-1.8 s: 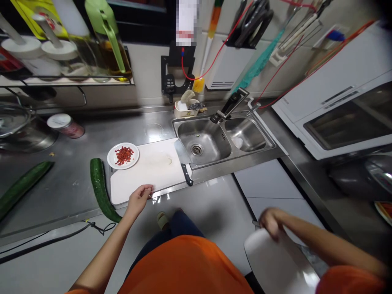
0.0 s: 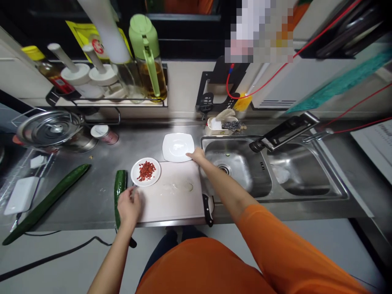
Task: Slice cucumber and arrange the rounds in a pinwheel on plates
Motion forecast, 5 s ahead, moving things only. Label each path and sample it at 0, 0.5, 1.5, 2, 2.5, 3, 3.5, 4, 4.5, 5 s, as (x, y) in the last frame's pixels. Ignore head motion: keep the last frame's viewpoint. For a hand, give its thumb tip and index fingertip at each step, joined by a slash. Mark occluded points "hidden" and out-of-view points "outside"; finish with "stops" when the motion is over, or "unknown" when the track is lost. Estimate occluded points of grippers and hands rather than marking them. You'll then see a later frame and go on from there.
curved cucumber with a cut end: (118, 206) (118, 208) (149, 206) (150, 206) (151, 204) (153, 204) stops
black-handled kitchen knife: (205, 196) (205, 190) (189, 196) (188, 193) (190, 198) (189, 201) (188, 200) (188, 198) (187, 196) (186, 193)
left hand: (137, 191)/(135, 186) (121, 188)/(110, 185) (169, 200)/(171, 188) (180, 197)/(183, 189) stops
right hand: (186, 154)/(193, 153) (201, 194)/(207, 190) (195, 211)/(191, 201) (194, 204)/(192, 203) (200, 221)/(193, 210) (201, 224)/(194, 209) (201, 223)/(193, 212) (199, 220)/(192, 213) (197, 214)/(190, 209) (195, 208)/(188, 205)

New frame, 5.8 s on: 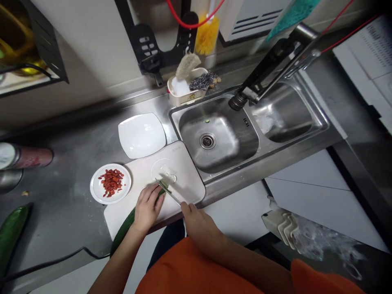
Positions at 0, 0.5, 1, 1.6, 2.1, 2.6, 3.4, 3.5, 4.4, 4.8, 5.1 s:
black-handled kitchen knife: (175, 196) (172, 191) (170, 187) (176, 194) (175, 196) (173, 192) (174, 185) (175, 189) (174, 194) (171, 191) (169, 189)
right hand: (193, 216)/(185, 213) (189, 211)/(181, 207) (181, 202)/(175, 199) (192, 215)/(184, 211) (192, 217)/(183, 213) (189, 211)/(181, 208) (187, 205)/(180, 201) (189, 209)/(182, 206) (191, 213)/(182, 210) (186, 207)/(178, 205) (182, 204)/(175, 199)

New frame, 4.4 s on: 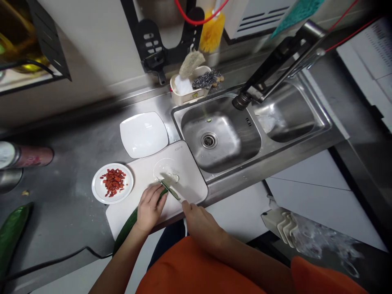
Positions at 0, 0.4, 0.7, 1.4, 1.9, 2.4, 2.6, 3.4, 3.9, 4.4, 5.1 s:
black-handled kitchen knife: (177, 194) (173, 191) (171, 189) (177, 193) (176, 195) (175, 194) (174, 193) (172, 187) (176, 197) (175, 196) (171, 191)
pile of cucumber rounds: hidden hidden (171, 183) (179, 176) stops
right hand: (194, 214)/(185, 210) (189, 208)/(180, 205) (185, 204)/(177, 199) (192, 209)/(184, 205) (193, 217)/(185, 212) (191, 216)/(183, 212) (190, 212)/(181, 209) (184, 202)/(177, 199) (194, 217)/(185, 215) (191, 216)/(183, 212) (184, 206)/(178, 205)

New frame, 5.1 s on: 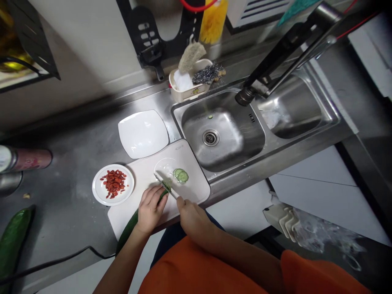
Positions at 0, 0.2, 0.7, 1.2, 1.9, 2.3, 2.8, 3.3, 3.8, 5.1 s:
black-handled kitchen knife: (173, 192) (171, 189) (177, 189) (178, 199) (175, 196) (173, 193) (169, 189) (178, 183) (177, 198) (174, 196)
right hand: (187, 207)/(180, 205) (184, 204)/(177, 203) (192, 207)/(184, 203) (195, 218)/(187, 215) (192, 215)/(183, 212) (187, 210)/(179, 207) (180, 202)/(175, 201) (193, 201)/(186, 194) (194, 218)/(185, 212) (189, 213)/(182, 211)

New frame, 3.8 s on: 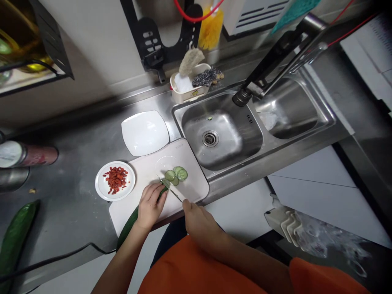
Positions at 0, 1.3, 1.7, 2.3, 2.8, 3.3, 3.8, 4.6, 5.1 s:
black-handled kitchen knife: (176, 194) (174, 192) (172, 190) (176, 186) (175, 196) (175, 195) (173, 192) (169, 187) (176, 184)
left hand: (164, 192)/(166, 186) (164, 192)/(166, 186) (164, 192)/(166, 186) (164, 193)/(165, 186) (163, 193)/(165, 187) (163, 192)/(165, 186) (163, 192)/(165, 186) (163, 192)/(166, 185) (154, 206)/(151, 191)
right hand: (193, 214)/(184, 208) (189, 209)/(181, 207) (185, 205)/(178, 203) (189, 202)/(182, 197) (192, 214)/(185, 211) (192, 214)/(184, 210) (187, 209)/(179, 205) (180, 201)/(175, 199) (184, 192)/(183, 192)

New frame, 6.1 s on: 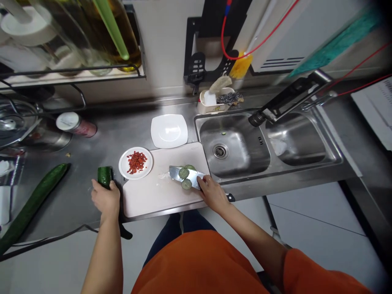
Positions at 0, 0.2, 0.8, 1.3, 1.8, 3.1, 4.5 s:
black-handled kitchen knife: (197, 180) (199, 178) (206, 178) (215, 176) (196, 182) (179, 188) (181, 194)
pile of cucumber rounds: (188, 174) (188, 174) (188, 174) (202, 179) (188, 172) stops
left hand: (114, 181)/(93, 180) (122, 181)/(100, 180) (190, 171)/(191, 168) (200, 178)/(197, 175) (170, 178)/(169, 175) (161, 182)/(162, 173) (164, 181)/(162, 171)
right hand: (201, 188)/(198, 179) (201, 187)/(199, 177) (211, 186)/(204, 176) (219, 189)/(217, 177) (206, 192)/(201, 185) (191, 202)/(185, 194) (197, 211)/(189, 206)

